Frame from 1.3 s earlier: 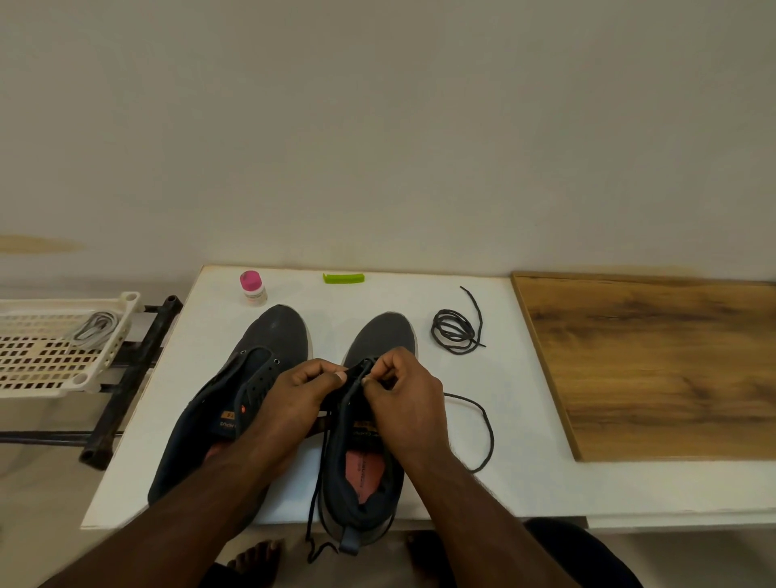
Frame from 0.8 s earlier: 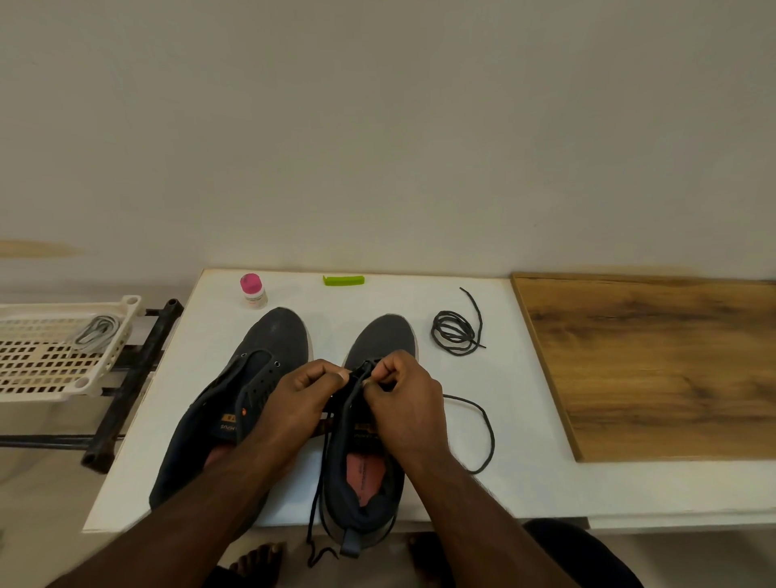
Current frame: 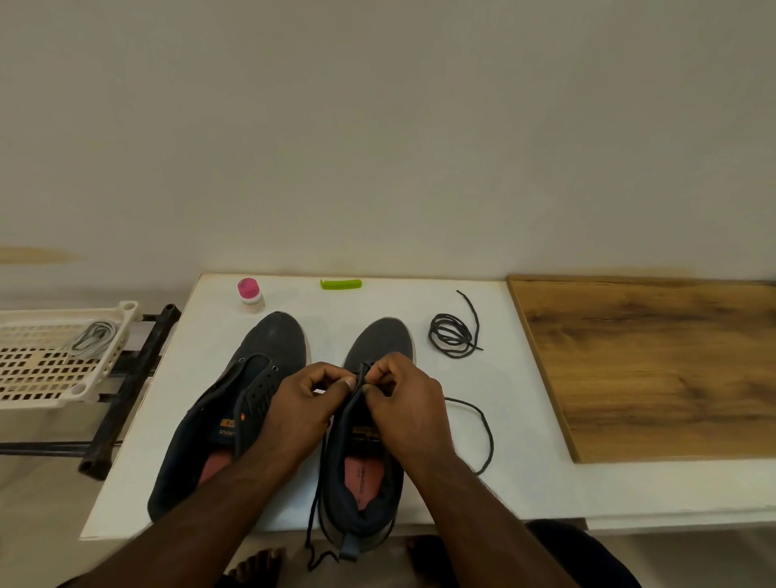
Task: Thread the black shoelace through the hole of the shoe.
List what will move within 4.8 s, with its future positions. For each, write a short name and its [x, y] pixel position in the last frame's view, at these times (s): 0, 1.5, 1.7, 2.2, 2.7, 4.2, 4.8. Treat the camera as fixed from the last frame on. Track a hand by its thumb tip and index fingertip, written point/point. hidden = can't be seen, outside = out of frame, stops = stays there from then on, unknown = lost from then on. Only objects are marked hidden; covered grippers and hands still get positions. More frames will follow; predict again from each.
black shoelace: [356, 379] [357, 381] [349, 374] [353, 382] [335, 373] [350, 378] [346, 382]
left hand: [348, 380]/[357, 384] [337, 379]/[347, 389] [296, 342]/[313, 356] [342, 382]/[342, 397] [298, 336]/[297, 365] [339, 369]/[339, 419] [330, 402]/[332, 408]
right hand: [373, 384]/[368, 380] [346, 407]/[342, 407] [354, 409]/[346, 399] [354, 408]/[343, 402] [357, 408]/[345, 393] [359, 399]/[357, 393] [380, 407]/[395, 379]

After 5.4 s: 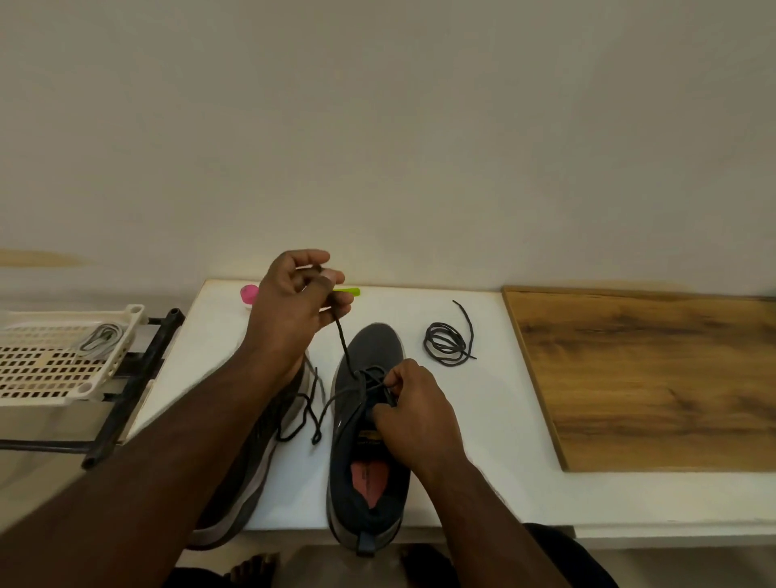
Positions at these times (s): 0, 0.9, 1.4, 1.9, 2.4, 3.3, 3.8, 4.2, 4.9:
black shoelace: [348, 364] [345, 351] [382, 358] [320, 374] [373, 382] stops
left hand: [328, 270]/[327, 253] [300, 341]/[326, 335] [398, 351]/[421, 349] [319, 261]/[329, 249] [365, 386]/[375, 377] [369, 389]/[370, 395] [376, 393]/[378, 400] stops
right hand: [377, 408]/[386, 391] [417, 347]/[406, 335] [373, 376]/[364, 386] [400, 381]/[399, 359] [379, 398]/[389, 390] [390, 397]/[387, 392] [388, 397]/[386, 390] [388, 398]/[387, 390] [394, 391]/[388, 395]

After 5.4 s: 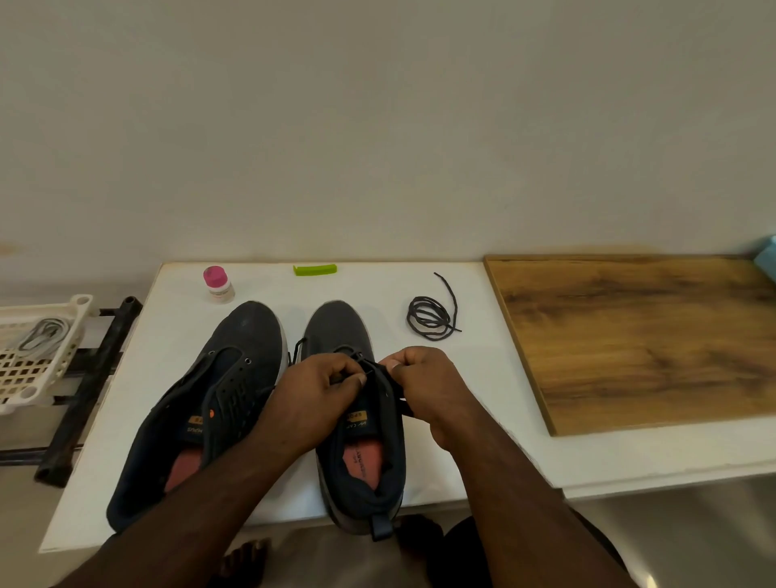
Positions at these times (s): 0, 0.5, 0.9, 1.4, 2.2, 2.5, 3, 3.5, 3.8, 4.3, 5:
black shoelace: [358, 363] [355, 361] [354, 360] [354, 360] [355, 360] [356, 359] [360, 362] [376, 358] [384, 362] [367, 367] [364, 356]
left hand: [361, 375]/[367, 385] [357, 374]/[361, 384] [358, 371]/[361, 383] [358, 371]/[362, 383] [359, 371]/[364, 380] [357, 368]/[353, 380] [357, 377]/[360, 383] [361, 377]/[359, 372] [360, 381]/[355, 364] [370, 421]/[382, 386] [343, 404]/[370, 368]
right hand: [393, 367]/[378, 378] [391, 366]/[373, 376] [391, 366]/[373, 375] [392, 367]/[371, 376] [390, 367]/[370, 375] [387, 370]/[368, 377] [375, 368]/[364, 368] [397, 333]/[387, 338] [383, 356]/[377, 354] [389, 354]/[385, 356] [379, 358]/[376, 363]

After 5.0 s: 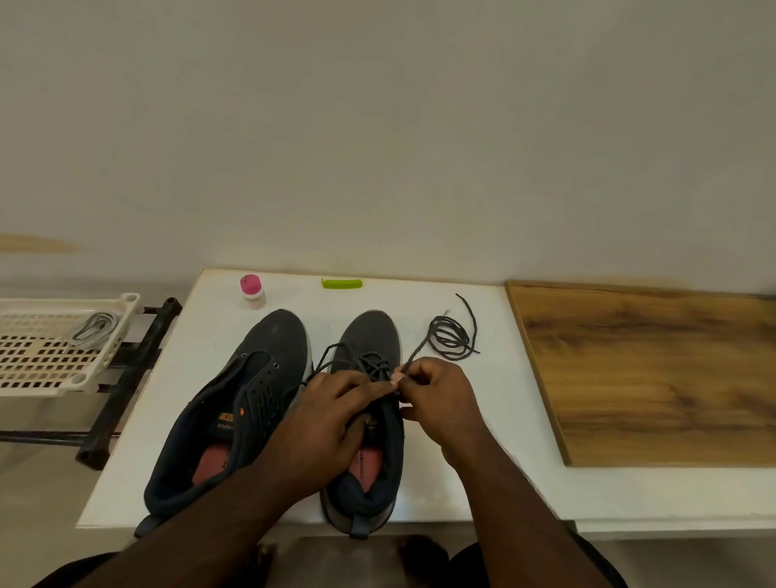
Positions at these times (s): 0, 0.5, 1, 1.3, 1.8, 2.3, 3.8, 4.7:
black shoelace: [386, 370] [384, 371] [400, 373] [404, 370] [408, 366] [410, 363] [423, 391] [362, 370]
left hand: [362, 414]/[390, 381] [360, 416]/[390, 387] [360, 415]/[388, 386] [361, 415]/[388, 385] [362, 415]/[388, 386] [362, 417]/[389, 387] [438, 434]/[443, 428] [339, 386]/[346, 392]
right hand: [399, 373]/[396, 377] [395, 365]/[392, 368] [420, 344]/[405, 349] [417, 342]/[410, 343] [435, 332]/[435, 322] [441, 330]/[429, 333] [467, 325]/[464, 307] [378, 378]/[369, 374]

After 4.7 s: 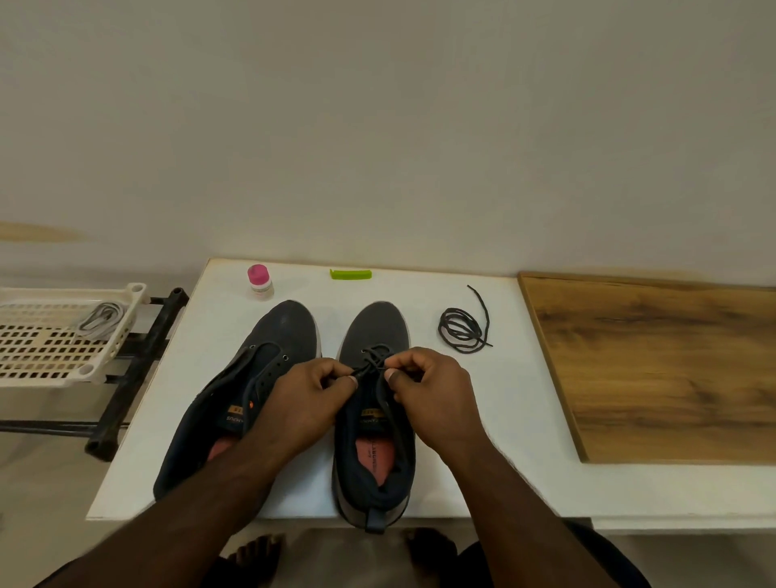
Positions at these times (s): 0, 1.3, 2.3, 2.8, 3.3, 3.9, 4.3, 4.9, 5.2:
black shoelace: [373, 363] [366, 369] [368, 367] [372, 361] [377, 368] [363, 373] [364, 374] [350, 375] [356, 375]
left hand: [351, 379]/[358, 385] [342, 372]/[355, 381] [350, 377]/[362, 378] [356, 376]/[363, 378] [350, 378]/[359, 377] [309, 345]/[323, 355] [341, 374]/[351, 388] [321, 355]/[325, 370] [342, 354]/[315, 393]
right hand: [390, 371]/[381, 366] [375, 380]/[370, 368] [378, 380]/[375, 369] [384, 383]/[375, 365] [358, 407]/[352, 386] [357, 400]/[358, 393] stops

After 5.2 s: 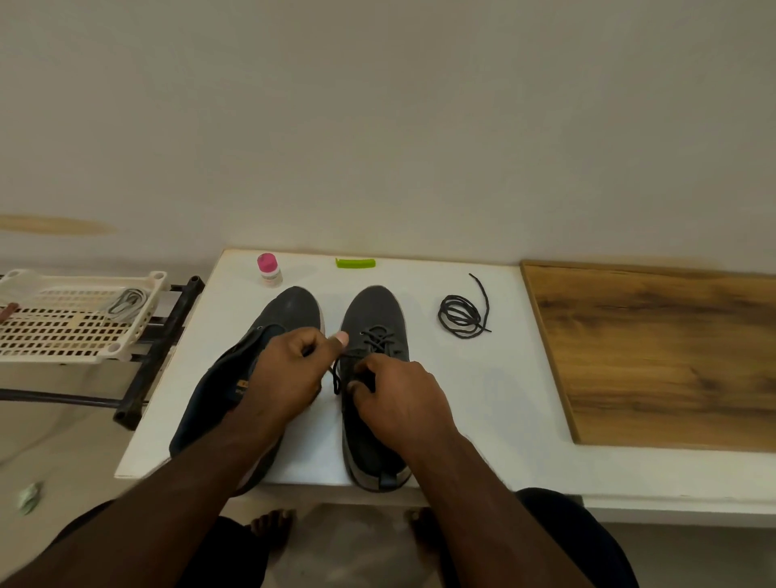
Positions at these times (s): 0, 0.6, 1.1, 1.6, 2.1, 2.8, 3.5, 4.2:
black shoelace: [352, 353] [344, 358] [349, 363] [349, 319] [353, 336] [385, 315] [371, 337] [362, 328]
left hand: [338, 333]/[313, 368] [331, 341]/[319, 356] [335, 355]/[341, 366] [326, 261]/[321, 237] [355, 264]/[365, 248] [401, 316]/[413, 305] [373, 350]/[381, 347] [379, 358]/[377, 363]
right hand: [354, 377]/[354, 370] [355, 378]/[356, 369] [354, 376]/[357, 372] [351, 379]/[358, 373] [389, 322]/[385, 330] [377, 355]/[362, 357] [377, 380]/[389, 358] [395, 357]/[391, 356]

